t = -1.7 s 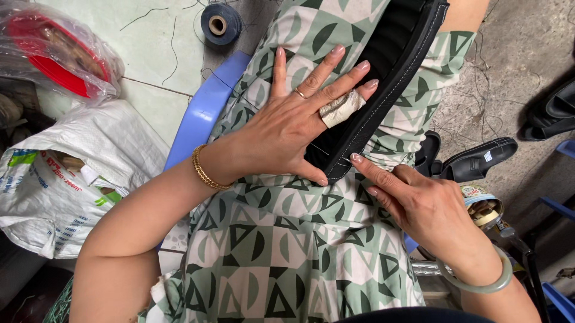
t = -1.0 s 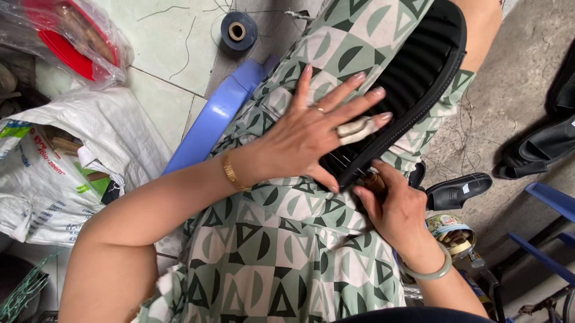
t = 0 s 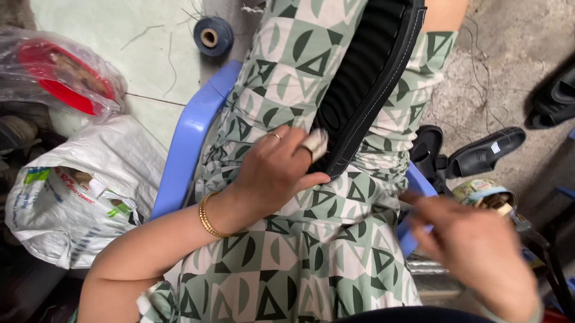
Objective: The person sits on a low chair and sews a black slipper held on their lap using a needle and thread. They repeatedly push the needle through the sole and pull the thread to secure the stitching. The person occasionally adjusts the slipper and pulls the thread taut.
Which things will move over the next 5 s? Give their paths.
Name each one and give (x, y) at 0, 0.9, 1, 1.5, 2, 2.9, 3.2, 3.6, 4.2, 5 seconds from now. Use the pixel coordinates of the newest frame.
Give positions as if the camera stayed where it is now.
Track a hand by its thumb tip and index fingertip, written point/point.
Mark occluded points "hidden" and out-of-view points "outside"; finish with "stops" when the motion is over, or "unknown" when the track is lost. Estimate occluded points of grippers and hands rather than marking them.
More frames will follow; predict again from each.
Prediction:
black slipper with ribbed sole: (370, 83) (366, 69) (366, 69) (366, 69) (373, 67) (379, 64) (374, 68) (372, 66) (376, 64) (365, 70)
wooden-handled awl needle: (365, 164) (384, 159) (386, 159) (444, 168) (361, 158) (371, 155) (369, 161) (364, 159) (372, 165) (383, 169)
strand of dark sewing thread: (325, 156) (340, 159) (342, 156) (316, 127) (319, 144) (329, 142) (321, 138) (328, 147) (353, 157) (319, 146)
left hand: (329, 181)/(296, 170) (251, 87)/(275, 90) (268, 52)/(293, 76) outside/(213, 10) (332, 197)/(358, 89) (319, 194)/(323, 180) (291, 118)/(290, 109) (311, 191)/(294, 198) (339, 177)/(311, 152) (302, 154)/(279, 160)

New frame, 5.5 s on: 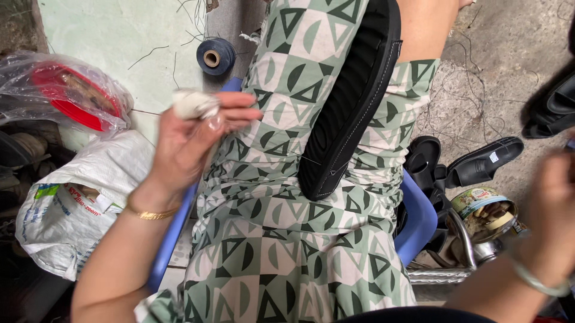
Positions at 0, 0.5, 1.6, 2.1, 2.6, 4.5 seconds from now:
wooden-handled awl needle: hidden hidden (385, 183) (378, 184) (363, 180) hidden
strand of dark sewing thread: (307, 160) (308, 154) (315, 159) (315, 159) (322, 159) (309, 156)
left hand: (223, 123)/(235, 110) (242, 26)/(233, 45) (320, 202)/(351, 115) (306, 182)/(299, 135) (308, 176)/(307, 165) (246, 116)/(257, 110)

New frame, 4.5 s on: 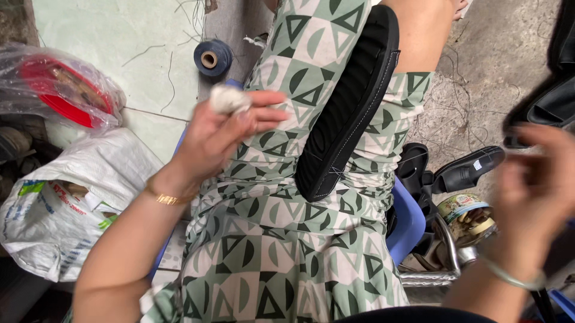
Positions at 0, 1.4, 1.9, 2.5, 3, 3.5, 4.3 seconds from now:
black slipper with ribbed sole: (352, 103) (361, 95) (358, 94) (365, 93) (366, 94) (357, 101) (357, 101)
wooden-handled awl needle: hidden (356, 168) (352, 172) (365, 166) (438, 192) (387, 179) hidden
strand of dark sewing thread: (311, 156) (315, 152) (319, 150) (325, 147) (348, 162) (321, 158) (316, 149)
left hand: (254, 114)/(264, 109) (321, 195)/(351, 106) (324, 189)/(332, 132) (317, 164)/(316, 162) (336, 188)/(306, 173) (303, 167)/(284, 173) (232, 113)/(239, 101)
right hand: (471, 166)/(481, 135) (374, 191)/(356, 160) (351, 182)/(355, 158) (354, 178)/(371, 151) (429, 215)/(420, 181) (368, 179)/(367, 180) (514, 157)/(529, 136)

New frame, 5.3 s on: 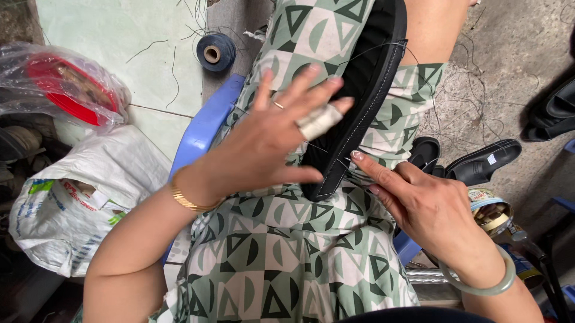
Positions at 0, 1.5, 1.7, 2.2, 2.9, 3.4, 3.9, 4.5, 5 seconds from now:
black slipper with ribbed sole: (361, 99) (370, 96) (369, 91) (372, 95) (368, 97) (367, 101) (363, 100) (365, 106) (365, 100)
wooden-handled awl needle: (361, 168) hidden hidden hidden (372, 165) (365, 165) (377, 168) (391, 172) hidden
strand of dark sewing thread: (382, 46) (382, 46) (382, 46) (383, 28) (323, 157) (326, 150) (352, 165) (354, 168) (351, 160)
left hand: (316, 177)/(339, 100) (330, 196)/(369, 106) (331, 193)/(370, 105) (315, 183)/(330, 172) (307, 168)/(281, 182) (322, 169)/(323, 139) (327, 203)/(291, 195) (343, 204)/(338, 144) (302, 181)/(323, 175)
right hand: (378, 191)/(363, 159) (376, 174)/(368, 141) (361, 169)/(365, 138) (363, 167)/(362, 144) (364, 175)/(375, 140) (362, 172)/(367, 140) (415, 225)/(414, 231) (360, 182)/(361, 187) unknown

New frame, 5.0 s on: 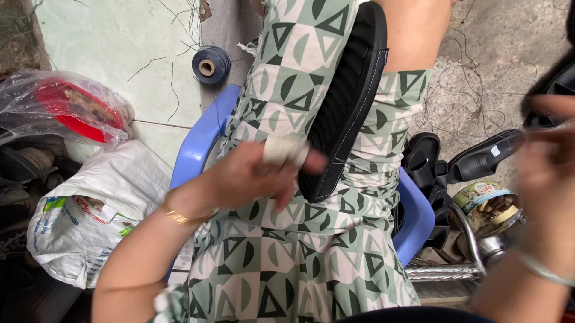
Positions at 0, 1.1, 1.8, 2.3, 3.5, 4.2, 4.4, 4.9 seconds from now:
black slipper with ribbed sole: (347, 103) (347, 101) (346, 101) (351, 96) (363, 113) (350, 127) stops
wooden-handled awl needle: hidden (357, 158) (359, 161) (360, 164) (382, 176) (386, 187) (386, 190) (374, 182)
strand of dark sewing thread: (337, 161) (314, 145) (318, 146) (320, 146) (353, 162) (336, 177) (337, 178) (317, 152)
left hand: (293, 185)/(312, 177) (325, 189)/(343, 89) (330, 191)/(359, 97) (311, 205)/(319, 195) (362, 196)/(323, 173) (283, 236)/(293, 218) (347, 96)/(341, 84) outside/(187, 9)

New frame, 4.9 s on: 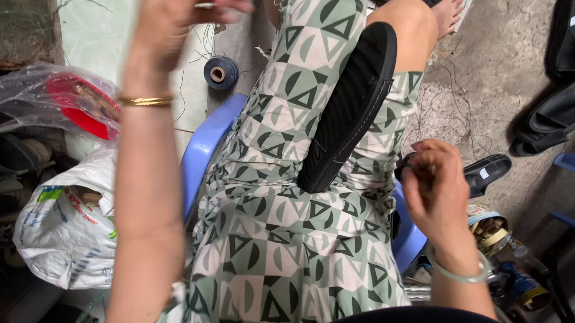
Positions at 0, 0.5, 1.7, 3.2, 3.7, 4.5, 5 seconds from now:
wooden-handled awl needle: (369, 179) (357, 170) (368, 173) (348, 170) (387, 180) (356, 162) (349, 158)
strand of dark sewing thread: (318, 145) (319, 149) (317, 154) (330, 162) (325, 145) (320, 145) (320, 145)
left hand: outside/(214, 8) (324, 194)/(349, 108) (304, 165)/(295, 143) (298, 165)/(278, 172) (252, 42)/(267, 53) (313, 166)/(332, 82) (326, 185)/(361, 105)
right hand: (400, 175)/(406, 165) (364, 190)/(353, 163) (355, 180)/(374, 145) (356, 179)/(358, 176) (383, 176)/(385, 167) (371, 189)/(361, 158) (379, 188)/(357, 156)

